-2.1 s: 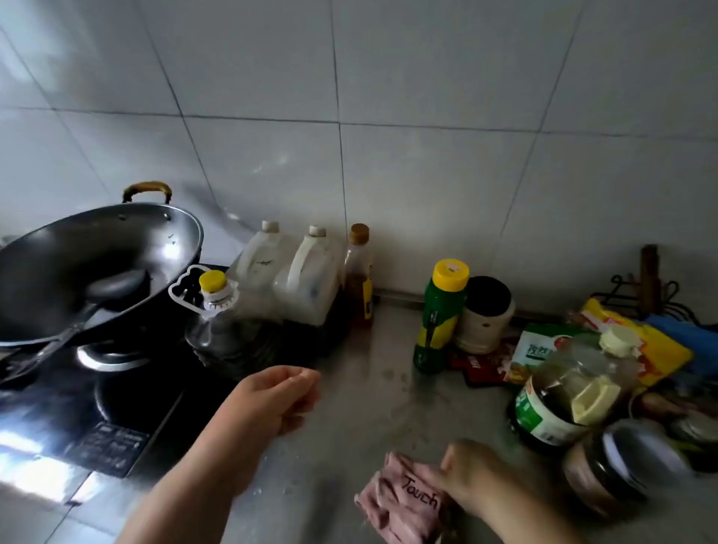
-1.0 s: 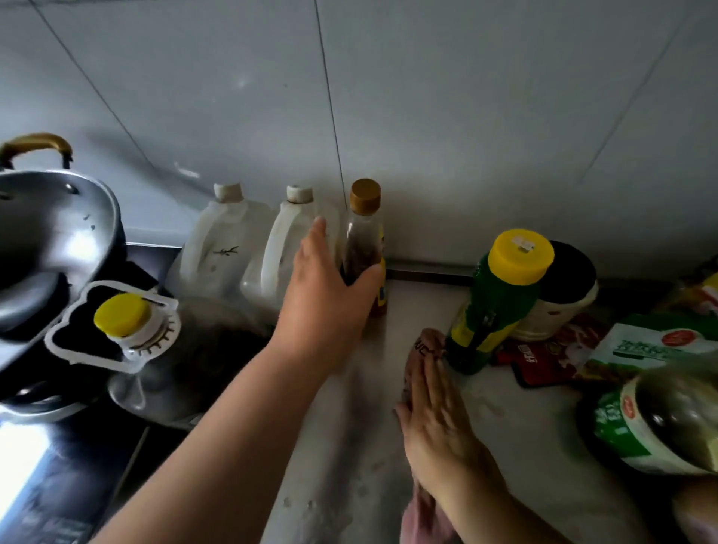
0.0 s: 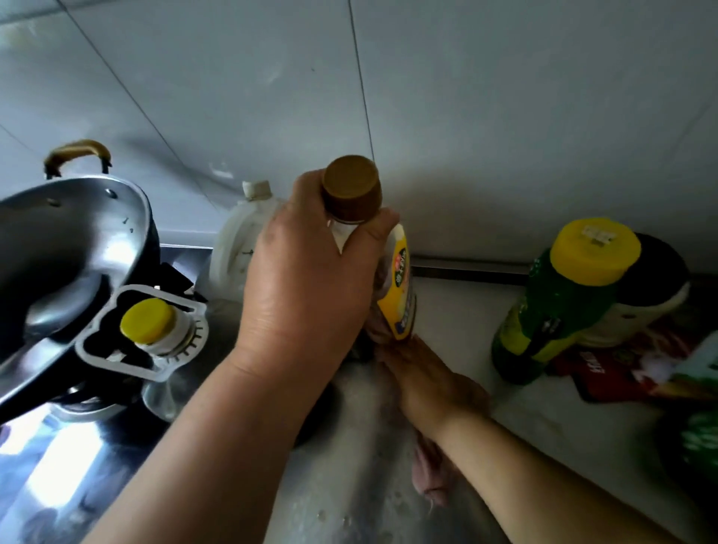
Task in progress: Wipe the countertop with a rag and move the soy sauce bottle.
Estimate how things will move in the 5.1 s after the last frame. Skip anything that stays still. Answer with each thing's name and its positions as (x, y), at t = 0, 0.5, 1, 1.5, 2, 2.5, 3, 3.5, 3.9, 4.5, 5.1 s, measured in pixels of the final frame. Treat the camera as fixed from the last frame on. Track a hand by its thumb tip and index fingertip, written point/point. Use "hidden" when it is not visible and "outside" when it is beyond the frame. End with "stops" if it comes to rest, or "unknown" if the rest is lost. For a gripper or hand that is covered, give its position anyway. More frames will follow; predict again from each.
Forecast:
pink rag: (431, 454) (422, 428) (402, 425) (394, 462) (380, 479) (415, 466) outside outside outside outside (493, 541)
brown-capped bottle with yellow label: (379, 264) (350, 369) (341, 378) (348, 377) (344, 376) (346, 378) (388, 381) (370, 371) (360, 369) (394, 323) (390, 317)
green bottle with yellow cap: (558, 305) (558, 305) (558, 305) (558, 305) (558, 305) (558, 305) (558, 305) (495, 284) (398, 244) (394, 231) (394, 231)
left hand: (393, 203)/(357, 187) (362, 343)/(338, 315) (346, 357)/(323, 320) (349, 357)/(328, 328) (343, 356)/(324, 324) (348, 360)/(326, 331) (402, 355)/(380, 340) (362, 329)/(333, 319) (345, 340)/(314, 318) (407, 285)/(378, 267) (353, 364)/(335, 319)
right hand: (396, 367)/(372, 338) (432, 331)/(438, 287) (426, 340)/(423, 291) (443, 385)/(446, 335) (383, 365)/(374, 325) (406, 358)/(386, 315) (513, 389)/(565, 363) (472, 324)/(499, 310) (382, 294)/(407, 267) (453, 390)/(446, 367) (463, 436)/(451, 401)

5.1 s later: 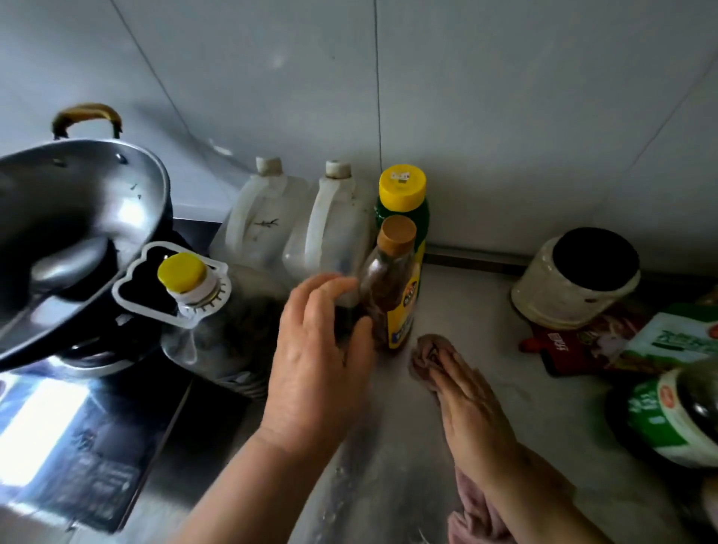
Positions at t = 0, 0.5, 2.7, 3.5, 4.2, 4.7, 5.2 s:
pink rag: (471, 471) (410, 522) (389, 489) (362, 510) outside outside outside
large oil jug with yellow cap: (222, 331) (222, 331) (209, 381) (241, 343) (229, 345) stops
left hand: (363, 321)/(348, 282) (249, 403)/(219, 386) (82, 251)/(116, 262) (157, 276)/(166, 283) (128, 417)/(140, 376) (275, 465)/(281, 409) (279, 444)/(276, 399)
right hand: (443, 402)/(435, 372) (366, 469)/(364, 434) (398, 420)/(399, 396) (374, 455)/(380, 420) outside/(161, 514) outside/(418, 513) (287, 511)/(304, 458)

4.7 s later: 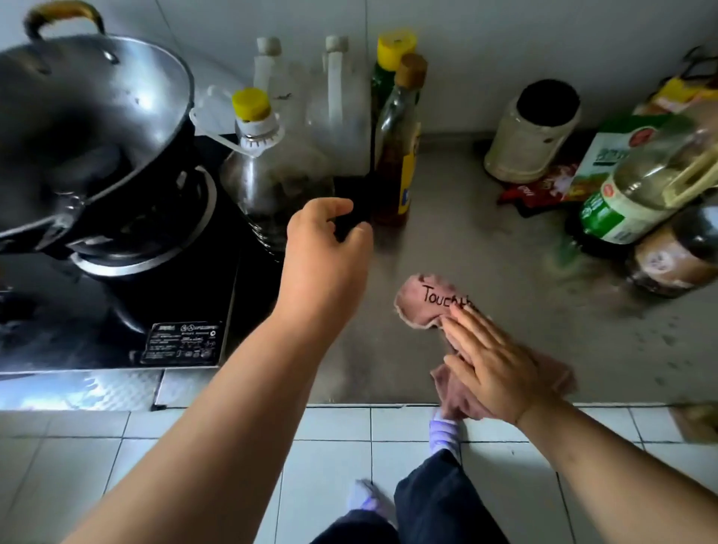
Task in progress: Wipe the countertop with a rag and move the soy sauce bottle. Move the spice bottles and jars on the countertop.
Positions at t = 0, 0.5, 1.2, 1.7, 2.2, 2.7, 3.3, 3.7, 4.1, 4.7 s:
pink rag: (466, 353) (398, 358) (421, 314) (412, 318) (412, 318) (419, 313) (458, 268) (460, 232) (498, 288) (567, 279)
large oil jug with yellow cap: (275, 185) (275, 185) (275, 185) (285, 196) (277, 212) (269, 223) stops
left hand: (369, 218)/(355, 199) (354, 233)/(338, 216) (296, 202)/(235, 189) (309, 181)/(241, 165) (304, 186)/(235, 171) (332, 215)/(312, 238) (442, 208)/(424, 213) (457, 190)/(455, 192) (544, 187)/(532, 191) (678, 214)/(656, 200)
right hand: (446, 354)/(447, 321) (346, 342)/(346, 309) (385, 304)/(385, 271) (336, 249)/(324, 202) (310, 248)/(318, 193) (364, 282)/(356, 246) (450, 214)/(439, 198) (446, 199)/(457, 183) (501, 287)/(499, 237) (646, 287)/(685, 272)

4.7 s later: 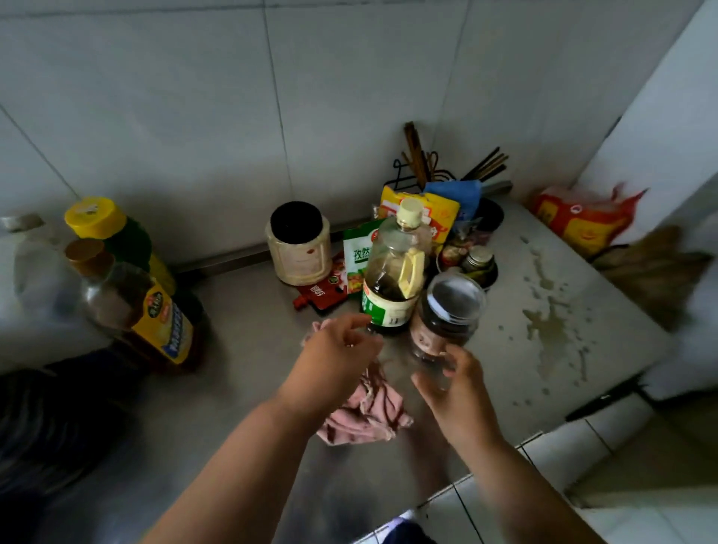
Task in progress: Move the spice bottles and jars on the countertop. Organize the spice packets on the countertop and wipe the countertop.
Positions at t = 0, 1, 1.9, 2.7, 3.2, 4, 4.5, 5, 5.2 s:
soy sauce bottle with cream cap and handle: (396, 269) (355, 262) (74, 415) (83, 376) (57, 360) stops
jar with clear lid: (447, 317) (430, 297) (211, 371) (222, 380) (193, 379) (210, 369) stops
white jar with black lid: (298, 243) (298, 243) (298, 243) (298, 243) (298, 243) (298, 243) (307, 232) (299, 247) (251, 249)
green and white spice packet: (361, 254) (361, 254) (361, 254) (361, 254) (361, 254) (361, 254) (372, 300) (370, 289) (364, 283)
left hand: (382, 335)/(375, 315) (367, 254)/(363, 256) (34, 423)/(60, 419) (76, 388)/(80, 396) (101, 428)/(102, 455) (306, 332)/(313, 339) (328, 230)/(279, 197) (312, 249)/(290, 207) (267, 248)/(239, 203)
right hand: (413, 374)/(439, 348) (412, 321)/(429, 268) (175, 427)/(201, 351) (189, 429)/(224, 347) (184, 356)/(206, 354) (372, 326)/(385, 303) (387, 300)/(386, 289) (384, 287)/(383, 280) (376, 283)/(375, 275)

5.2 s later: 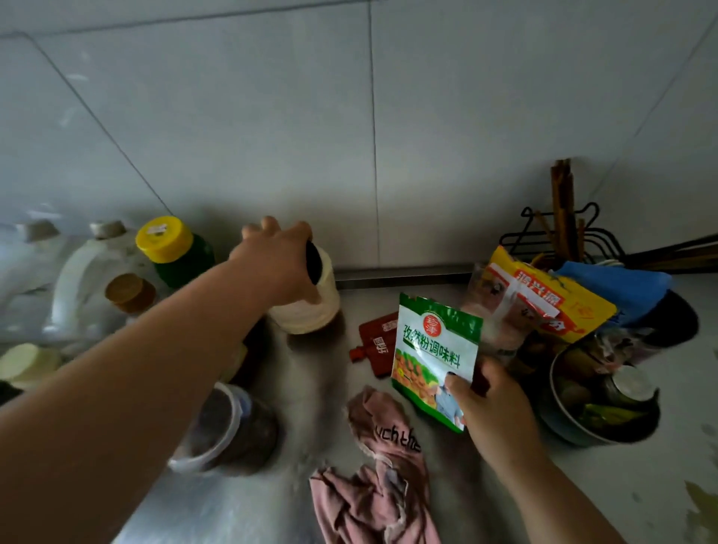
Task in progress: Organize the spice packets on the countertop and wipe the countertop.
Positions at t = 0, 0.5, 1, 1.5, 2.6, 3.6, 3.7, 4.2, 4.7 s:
white jar with black lid: (309, 292) (291, 303) (278, 295) stops
green and white spice packet: (435, 359) (435, 351) (451, 354) (479, 360) (396, 357) (406, 340) (402, 334) (401, 339) (389, 339)
red spouted sauce pouch: (379, 342) (379, 342) (393, 338) (390, 334) (370, 345) (395, 337) (392, 330) (391, 326) (378, 327)
yellow seasoning packet: (536, 303) (536, 303) (536, 303) (536, 303) (521, 310) (426, 327) (424, 325) (424, 351) (414, 353)
blue and white salt bag: (617, 289) (617, 289) (617, 289) (617, 289) (617, 289) (617, 289) (617, 289) (567, 312) (508, 334)
left hand: (320, 301)/(307, 238) (284, 295)/(281, 247) (362, 347)/(354, 329) (374, 317)/(365, 316) (377, 351)/(374, 354) (440, 413)/(410, 331) (429, 395)/(404, 332) (406, 361)/(406, 344) (394, 365)/(394, 349)
right hand: (448, 377)/(450, 363) (448, 373)/(451, 359) (462, 380)/(469, 369) (486, 389)/(494, 387) (519, 335)/(579, 310) (414, 346)/(422, 360) (406, 348)/(417, 369) (589, 307)/(616, 259) (518, 282)/(519, 281)

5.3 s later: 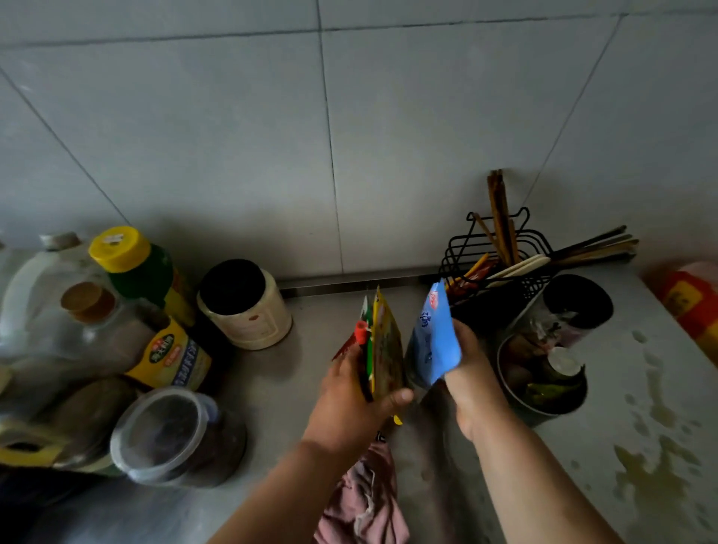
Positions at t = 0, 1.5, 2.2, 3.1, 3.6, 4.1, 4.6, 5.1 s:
pink rag: (365, 499) (365, 433) (314, 513) (296, 424) (325, 369) (362, 386) outside outside
red spouted sauce pouch: (353, 342) (178, 397) outside (166, 517) (214, 461) (168, 504) outside outside
yellow seasoning packet: (386, 350) (222, 522) outside (185, 531) (240, 444) (245, 443) (177, 529) outside
blue and white salt bag: (432, 340) (218, 523) hidden outside (215, 489) outside outside outside
left hand: (416, 391)/(363, 344) (219, 414)/(234, 417) outside outside/(201, 520) (239, 485)/(245, 477) (195, 527)/(202, 524) outside outside
right hand: (428, 330)/(426, 312) (371, 343)/(371, 322) (347, 474)/(342, 432) (316, 396)/(308, 365) (318, 334)/(304, 305) (371, 392)/(373, 325) outside/(292, 511) (286, 524)/(268, 483)

